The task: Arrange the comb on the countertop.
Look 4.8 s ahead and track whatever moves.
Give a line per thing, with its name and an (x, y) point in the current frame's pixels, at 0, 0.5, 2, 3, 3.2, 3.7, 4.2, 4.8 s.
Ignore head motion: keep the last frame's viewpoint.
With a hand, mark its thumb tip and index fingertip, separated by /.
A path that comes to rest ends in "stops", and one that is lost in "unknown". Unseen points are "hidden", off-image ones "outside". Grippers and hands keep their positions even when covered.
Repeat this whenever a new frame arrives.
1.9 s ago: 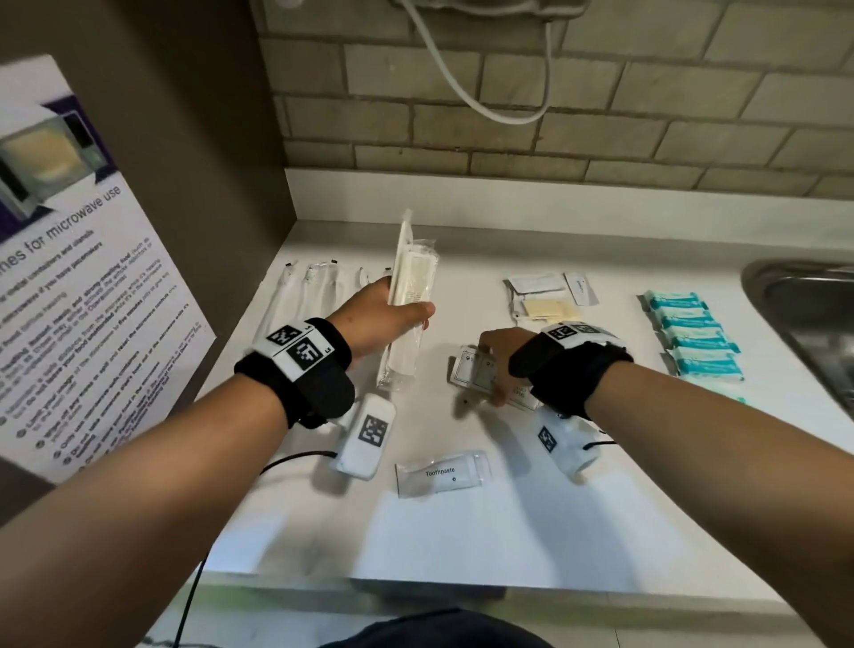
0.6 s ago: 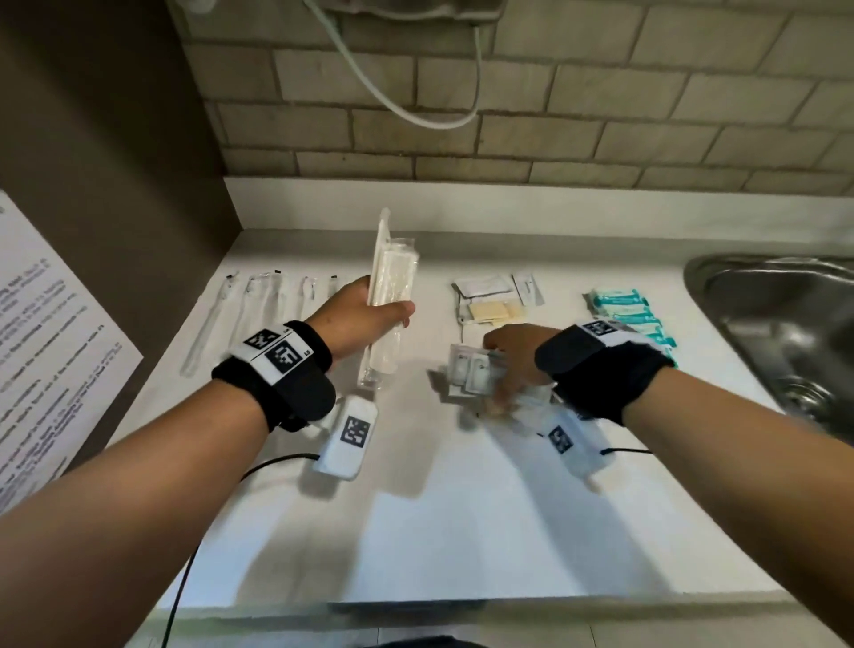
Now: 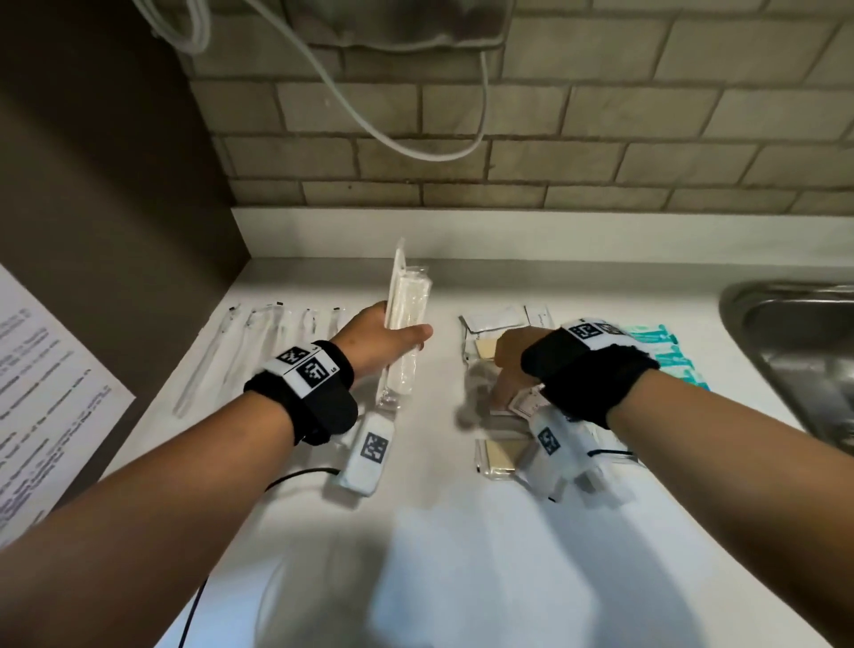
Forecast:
bunch of wrapped white combs: (404, 325) (420, 343) (392, 346) (412, 347) (400, 345) (384, 349) (397, 360) (416, 358)
left hand: (429, 324)/(421, 326) (433, 363)/(430, 367) (373, 350)/(364, 358) (365, 354)/(360, 341) (364, 359)/(358, 344) (384, 365)/(372, 354) (387, 371)/(384, 346) (411, 386)/(406, 357)
right hand: (491, 392)/(503, 381) (459, 373)/(480, 376) (387, 380)/(410, 375) (427, 330)/(434, 325) (411, 335)/(420, 317) (394, 360)/(401, 339) (419, 352)/(406, 341) (434, 364)/(434, 355)

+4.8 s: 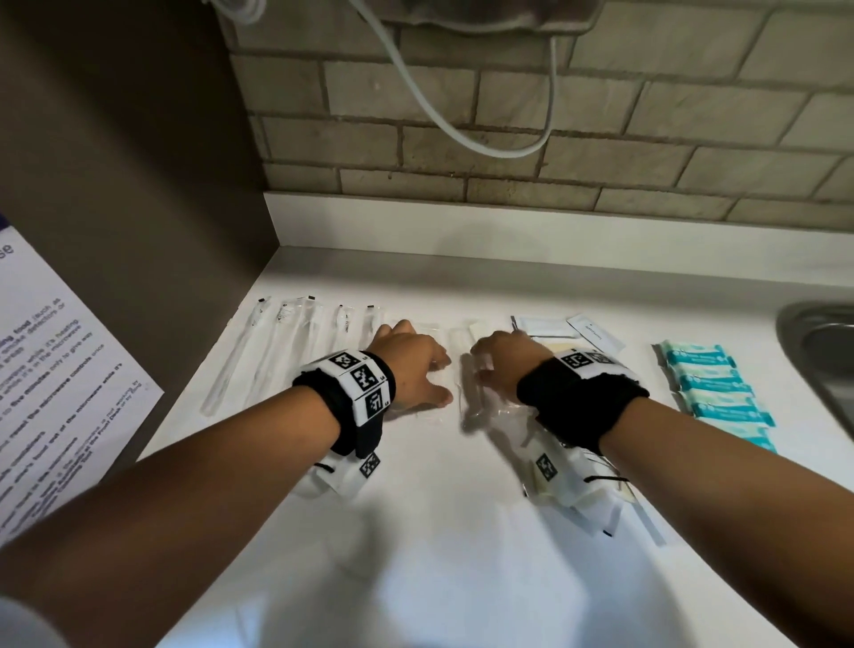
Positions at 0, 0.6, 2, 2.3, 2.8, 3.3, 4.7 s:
bunch of wrapped white combs: (458, 367) (481, 355) (432, 363) (430, 352) (425, 348) stops
left hand: (453, 398)/(445, 364) (497, 411)/(499, 388) (426, 374)/(421, 346) (402, 400)/(392, 384) (412, 398)/(401, 377) (400, 403)/(382, 392) (396, 404)/(381, 390)
right hand: (479, 375)/(476, 364) (531, 386)/(546, 381) (452, 379)/(453, 357) (416, 399)/(417, 375) (418, 399)/(424, 368) stops

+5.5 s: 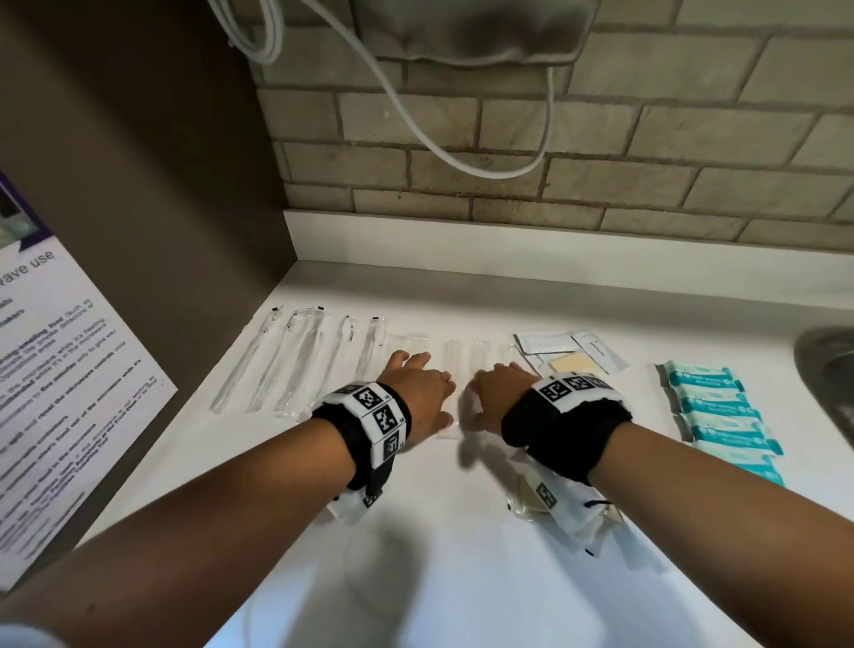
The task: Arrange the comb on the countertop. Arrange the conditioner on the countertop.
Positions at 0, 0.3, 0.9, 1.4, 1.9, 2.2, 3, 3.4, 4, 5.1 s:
bunch of wrapped white combs: (452, 379) (445, 381) (450, 382) (463, 373) (463, 368) (466, 372) (466, 372) (447, 385) (445, 386) (490, 394)
left hand: (453, 411)/(451, 384) (447, 412)/(444, 382) (451, 410)/(445, 389) (478, 414)/(469, 390) (472, 413)/(473, 381) (476, 418)/(471, 376) (474, 420)/(471, 377) (436, 408)/(434, 369) (428, 418)/(432, 378) (526, 340)/(527, 323)
right hand: (472, 415)/(477, 396) (464, 416)/(467, 402) (472, 408)/(473, 388) (534, 417)/(514, 392) (501, 417)/(497, 397) (500, 439)/(501, 413) (495, 439)/(500, 412) (467, 425)/(471, 400) (460, 441)/(464, 414) (574, 365)/(584, 347)

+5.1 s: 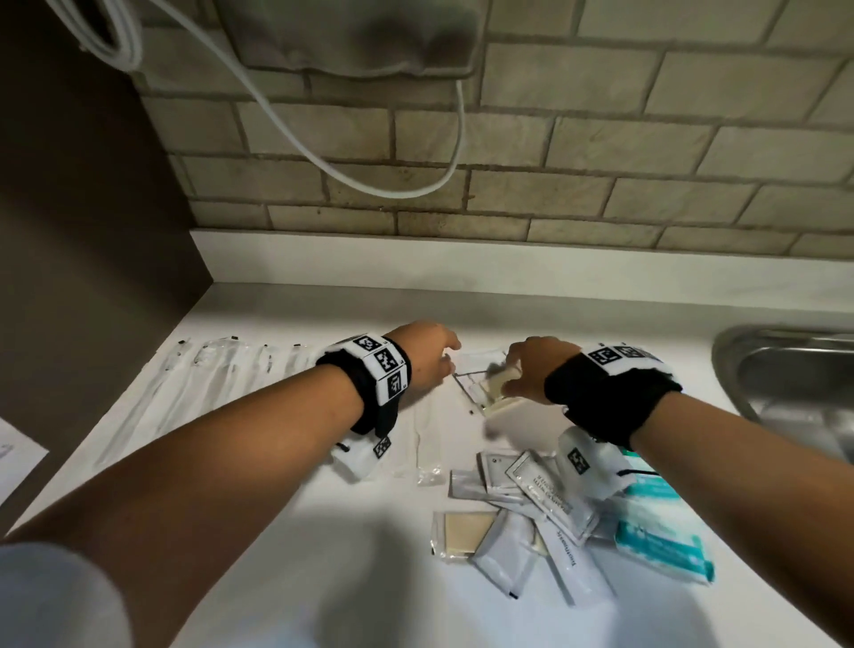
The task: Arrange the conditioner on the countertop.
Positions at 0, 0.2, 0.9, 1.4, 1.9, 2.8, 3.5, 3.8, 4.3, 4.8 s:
white toothpaste sachet: (520, 355) (519, 353) (496, 337) (468, 345) (476, 366) (489, 376) (498, 561) stops
white conditioner sachet: (476, 361) (485, 357) (462, 311) (426, 304) (441, 306) (435, 334) (473, 426) (497, 442) (496, 475) (486, 492)
white conditioner sachet: (550, 494) (550, 494) (550, 494) (550, 494) (550, 494) (550, 494) (550, 494) (550, 494) (533, 492) (532, 474)
left hand: (453, 362)/(456, 342) (474, 366)/(457, 349) (446, 313)/(440, 308) (409, 303)/(408, 299) (424, 305)/(425, 298) (417, 333)/(420, 323) (455, 415)/(458, 395) (479, 435)/(478, 411) (477, 450)/(485, 448) (473, 481)/(486, 465)
right hand: (501, 387)/(512, 365) (511, 356)/(532, 347) (505, 354)/(514, 354) (487, 365)/(475, 348) (479, 389)/(490, 385) (498, 395)/(513, 384) (522, 539)/(526, 494) (578, 614)/(562, 492) (545, 521)/(558, 494) (548, 516)/(554, 452)

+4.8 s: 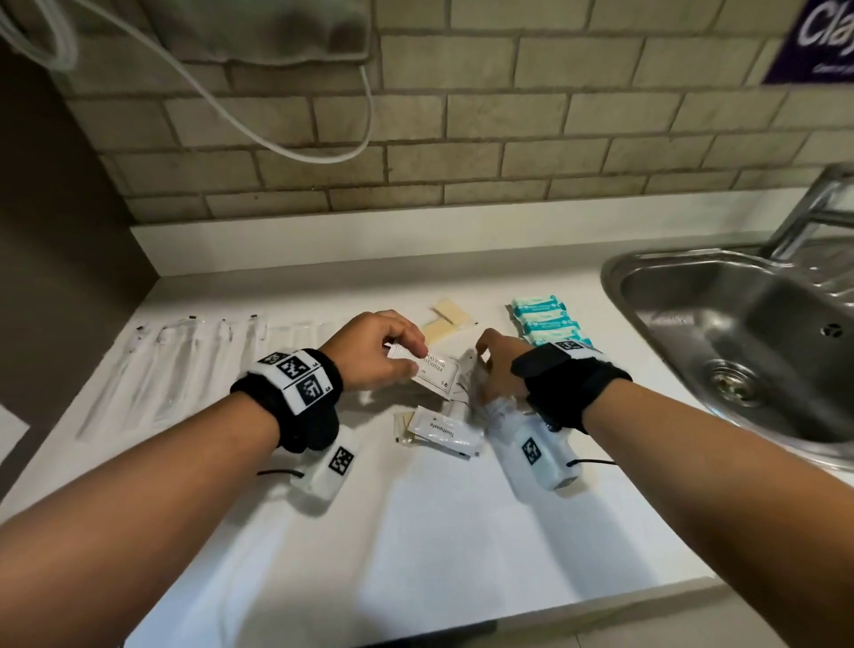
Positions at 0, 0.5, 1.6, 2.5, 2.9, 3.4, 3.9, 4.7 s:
white conditioner sachet: (426, 369) (418, 333) (429, 302) (407, 306) (393, 317) (414, 333) (418, 314) (414, 302)
white conditioner sachet: (467, 374) (477, 325) (427, 295) (407, 308) (393, 317) (414, 335) (424, 329) hidden
white conditioner sachet: (447, 374) (447, 374) (447, 374) (447, 360) (467, 318) (447, 332) (446, 326) (417, 310)
left hand: (417, 371)/(425, 356) (408, 337)/(406, 322) (414, 311)/(412, 283) (385, 306)/(405, 265) (371, 309)/(386, 288) (410, 334)/(434, 311) (409, 315)/(420, 281) (394, 289)/(402, 268)
right hand: (480, 395)/(481, 353) (468, 346)/(475, 293) (453, 326)/(478, 333) (473, 354)/(465, 337) (475, 311)/(468, 315) (446, 322)/(435, 308) (440, 307)/(421, 283) (500, 410)/(483, 384)

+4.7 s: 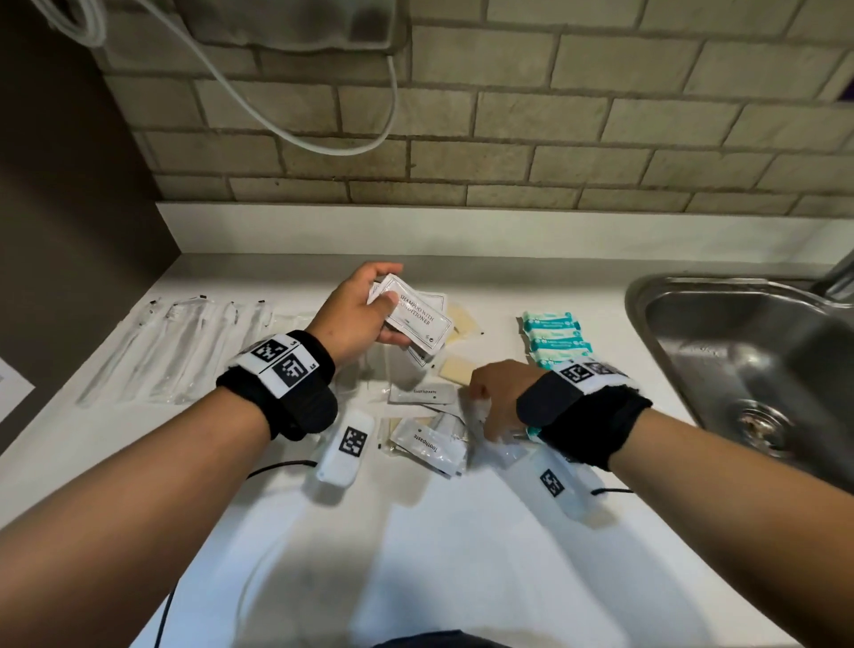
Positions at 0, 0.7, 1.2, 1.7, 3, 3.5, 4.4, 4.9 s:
white toothpaste sachet: (428, 445) (428, 445) (428, 445) (428, 445) (443, 352) (452, 405) (465, 435) (473, 454)
white conditioner sachet: (411, 307) (422, 337) (418, 334) (430, 336) (361, 318) (374, 328) (384, 338) (383, 339)
white conditioner sachet: (414, 315) (427, 342) (419, 338) (433, 340) hidden hidden hidden hidden
white conditioner sachet: hidden (487, 424) (495, 383) (456, 334) (363, 327) (376, 335) (388, 344) (386, 346)
white conditioner sachet: hidden hidden hidden hidden (452, 398) (450, 472) (447, 486) (428, 444)
left hand: (391, 292)/(402, 271) (407, 319)/(419, 299) (401, 315)/(414, 296) (417, 304)/(435, 290) (340, 310)/(346, 286) (355, 319)/(362, 295) (366, 325)/(375, 303) (360, 327)/(373, 301)
right hand: (489, 431)/(477, 400) (502, 410)/(486, 393) (480, 368)/(470, 356) (428, 319)/(429, 295) (445, 367)/(464, 371) (464, 438)/(465, 420) (461, 464)/(436, 441) (447, 448)/(441, 432)

